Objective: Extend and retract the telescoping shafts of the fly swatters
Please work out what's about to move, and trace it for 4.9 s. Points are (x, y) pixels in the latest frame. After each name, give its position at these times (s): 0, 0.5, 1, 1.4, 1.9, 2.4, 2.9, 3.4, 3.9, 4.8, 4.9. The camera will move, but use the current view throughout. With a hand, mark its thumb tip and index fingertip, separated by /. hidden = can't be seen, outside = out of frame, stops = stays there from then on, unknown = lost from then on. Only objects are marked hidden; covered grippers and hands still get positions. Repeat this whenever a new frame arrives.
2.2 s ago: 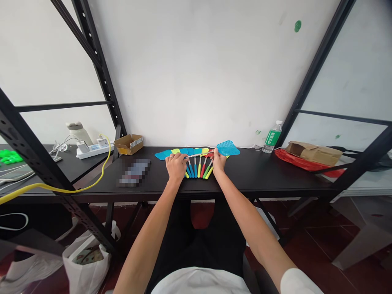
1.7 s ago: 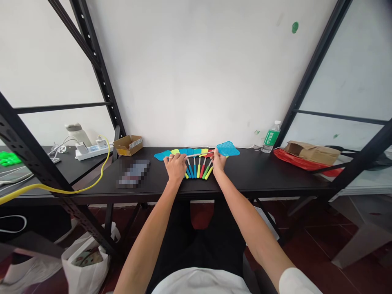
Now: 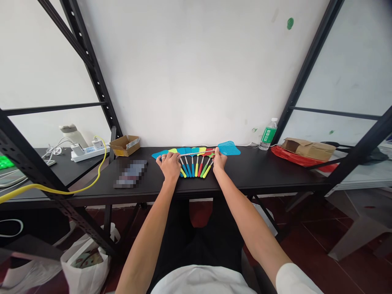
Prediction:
blue telescoping fly swatter: (202, 154) (202, 153) (202, 154) (201, 154) (203, 152) (203, 147) (190, 154) (192, 156) stops
left hand: (177, 156)/(181, 156) (177, 155)/(180, 156) (176, 156)/(180, 155) (179, 157)/(181, 157) (183, 156)/(184, 153) (179, 154)/(180, 161) (176, 153)/(178, 164) (179, 157)/(180, 161) (180, 154)/(177, 164) (183, 155)/(182, 164) (183, 156)/(183, 164)
right hand: (217, 146)/(213, 151) (218, 146)/(213, 151) (213, 145)/(207, 150) (210, 145)/(204, 152) (210, 146)/(205, 154) (210, 146)/(206, 148) (193, 152)/(189, 154) (205, 148)/(201, 156) (209, 149)/(205, 154) (207, 150)/(204, 158) (207, 150)/(205, 158)

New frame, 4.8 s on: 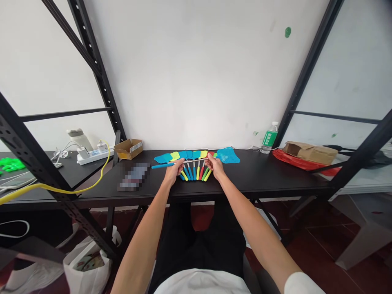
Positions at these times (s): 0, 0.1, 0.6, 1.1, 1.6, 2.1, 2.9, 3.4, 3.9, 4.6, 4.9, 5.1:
blue telescoping fly swatter: (196, 160) (196, 160) (198, 160) (198, 160) (196, 160) (188, 160) (186, 161) (187, 162) (184, 158) (188, 161) stops
left hand: (185, 158)/(184, 167) (185, 159)/(185, 167) (186, 160)/(186, 166) (186, 159)/(185, 167) (182, 158)/(180, 166) (182, 159)/(179, 168) (180, 159)/(175, 167) (180, 160)/(175, 168) (178, 157)/(175, 167) (182, 159)/(178, 168) stops
right hand: (208, 153)/(205, 162) (208, 153)/(206, 161) (209, 153)/(209, 161) (210, 153)/(210, 161) (208, 153)/(206, 160) (197, 152)/(196, 162) (195, 156)/(195, 162) (197, 157)/(196, 162) (193, 151)/(190, 160) (192, 158)/(195, 163) stops

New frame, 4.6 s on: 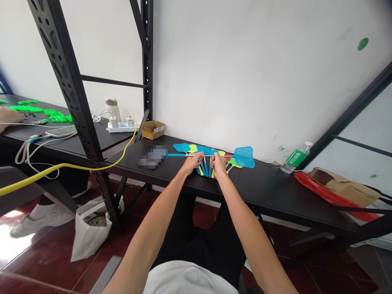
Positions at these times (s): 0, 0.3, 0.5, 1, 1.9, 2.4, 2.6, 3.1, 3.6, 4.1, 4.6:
right hand: (213, 154)/(215, 159) (214, 155)/(215, 159) (215, 155)/(216, 159) (216, 155)/(217, 159) (219, 156)/(220, 160) (221, 156)/(223, 160) (221, 156)/(223, 161) (222, 156)/(224, 161) (226, 154)/(224, 163) (227, 155)/(223, 163) (229, 156)/(225, 163)

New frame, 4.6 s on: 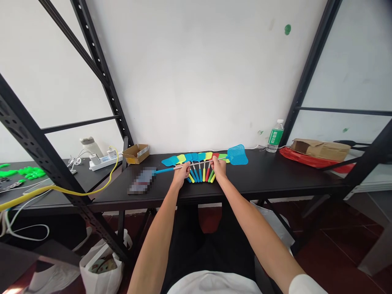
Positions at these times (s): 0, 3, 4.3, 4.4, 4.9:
right hand: (213, 157)/(211, 164) (225, 155)/(223, 164) (224, 152)/(219, 163) stops

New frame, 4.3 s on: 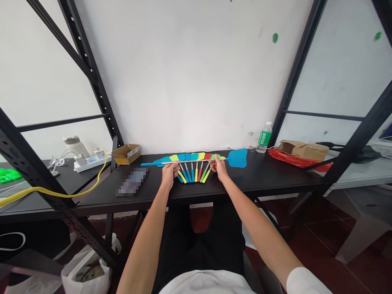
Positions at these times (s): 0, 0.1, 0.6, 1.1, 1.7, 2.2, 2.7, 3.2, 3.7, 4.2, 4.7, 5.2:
left hand: (179, 162)/(179, 164) (180, 162)/(180, 166) (180, 162)/(178, 169) (179, 162)/(176, 169) (175, 162)/(173, 170) (177, 161)/(175, 169) (181, 161)/(179, 170) (177, 162)/(175, 170) (175, 162)/(174, 171) (179, 162)/(178, 171) (182, 164)/(180, 167) (182, 163)/(180, 167)
right hand: (215, 153)/(211, 164) (215, 153)/(211, 163) (215, 154)/(214, 162) (214, 154)/(213, 162) (217, 154)/(216, 161) (218, 154)/(215, 161) (216, 154)/(214, 161) (221, 153)/(219, 160) (221, 152)/(219, 159) (220, 152)/(218, 161) (222, 151)/(220, 161) (220, 153)/(222, 162)

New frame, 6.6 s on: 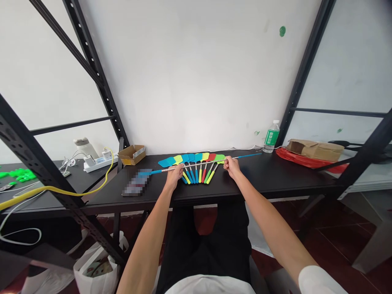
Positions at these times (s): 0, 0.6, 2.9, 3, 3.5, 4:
blue telescoping fly swatter: (202, 163) (198, 161) (192, 165) (193, 165) (198, 167) (197, 165)
left hand: (184, 164)/(178, 172) (177, 163)/(170, 171) unknown
right hand: (225, 156)/(228, 161) (231, 152)/(234, 157) (248, 152)/(248, 161) (248, 153)/(248, 161) (242, 155)/(243, 162) (241, 154)/(240, 163)

